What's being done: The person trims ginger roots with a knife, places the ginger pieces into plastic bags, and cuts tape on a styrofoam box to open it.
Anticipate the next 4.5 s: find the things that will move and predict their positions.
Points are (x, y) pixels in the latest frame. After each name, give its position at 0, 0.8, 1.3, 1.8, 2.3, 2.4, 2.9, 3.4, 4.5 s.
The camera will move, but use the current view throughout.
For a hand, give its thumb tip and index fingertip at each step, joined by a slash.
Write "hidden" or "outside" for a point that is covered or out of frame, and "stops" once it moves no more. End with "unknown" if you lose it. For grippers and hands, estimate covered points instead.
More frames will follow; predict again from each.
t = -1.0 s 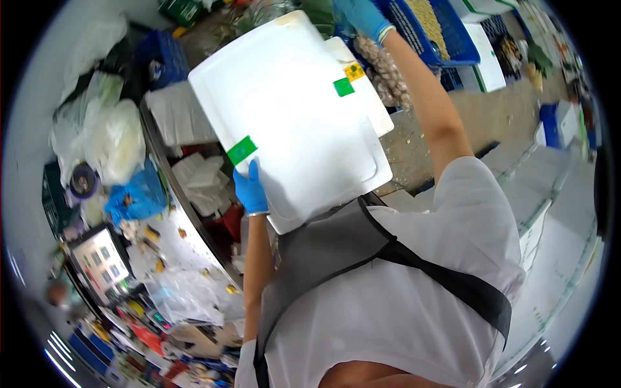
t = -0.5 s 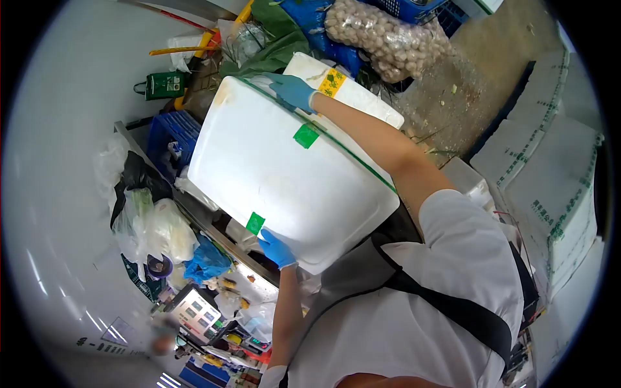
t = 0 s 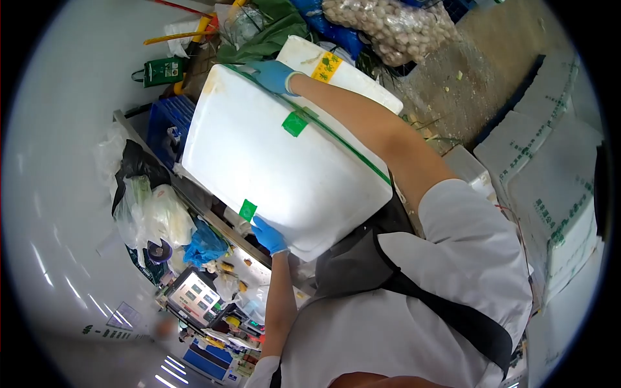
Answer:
small knife with wooden handle: (248, 70) (392, 187) (355, 227) (297, 264) (216, 204) (216, 195) (246, 217) (320, 251) (390, 197)
white styrofoam lid with green tape: (279, 163) (279, 163) (279, 163) (279, 163) (279, 163) (279, 163) (279, 163) (279, 163) (287, 173)
left hand: (254, 219)/(256, 219) (255, 218)/(258, 216) (257, 253)/(257, 245) (254, 247)/(233, 248) (245, 254)/(229, 254) (244, 254)/(229, 253) (245, 254)/(230, 253) (247, 251)/(232, 252) (300, 241)/(299, 235)
right hand: (254, 73)/(250, 69) (391, 192)/(386, 175) (349, 228)/(353, 219) (289, 266)/(289, 260) (201, 199)/(203, 201) (202, 191)/(203, 193) (237, 211)/(238, 213) (320, 257)/(324, 250) (367, 204)/(384, 195)

